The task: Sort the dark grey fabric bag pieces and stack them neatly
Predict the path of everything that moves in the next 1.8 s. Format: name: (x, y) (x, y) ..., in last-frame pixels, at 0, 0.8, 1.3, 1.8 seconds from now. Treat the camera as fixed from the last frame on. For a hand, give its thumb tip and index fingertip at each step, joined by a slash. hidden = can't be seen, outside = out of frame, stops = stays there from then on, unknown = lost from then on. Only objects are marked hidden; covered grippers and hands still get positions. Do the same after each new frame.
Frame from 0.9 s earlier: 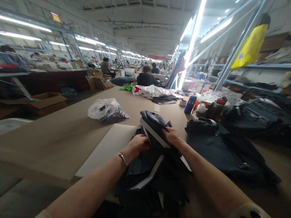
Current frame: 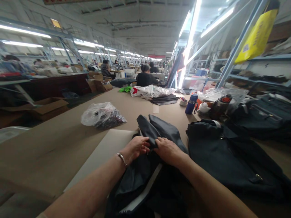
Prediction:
dark grey zippered bag piece: (157, 134) (156, 132) (167, 147) (157, 142)
left hand: (149, 138)/(149, 141) (157, 136)/(157, 140) (158, 138)/(158, 138) unknown
right hand: (155, 149)/(155, 144) (162, 151)/(158, 139) (173, 133)/(172, 136) (168, 118)/(165, 110)

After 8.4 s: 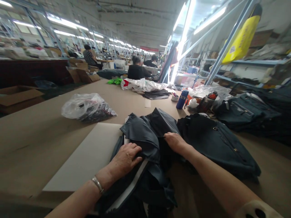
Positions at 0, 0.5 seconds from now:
dark grey zippered bag piece: (164, 126) (165, 136)
left hand: (141, 157)/(141, 153) (160, 137)/(159, 140)
right hand: (166, 139)/(166, 141) (169, 129)/(168, 130)

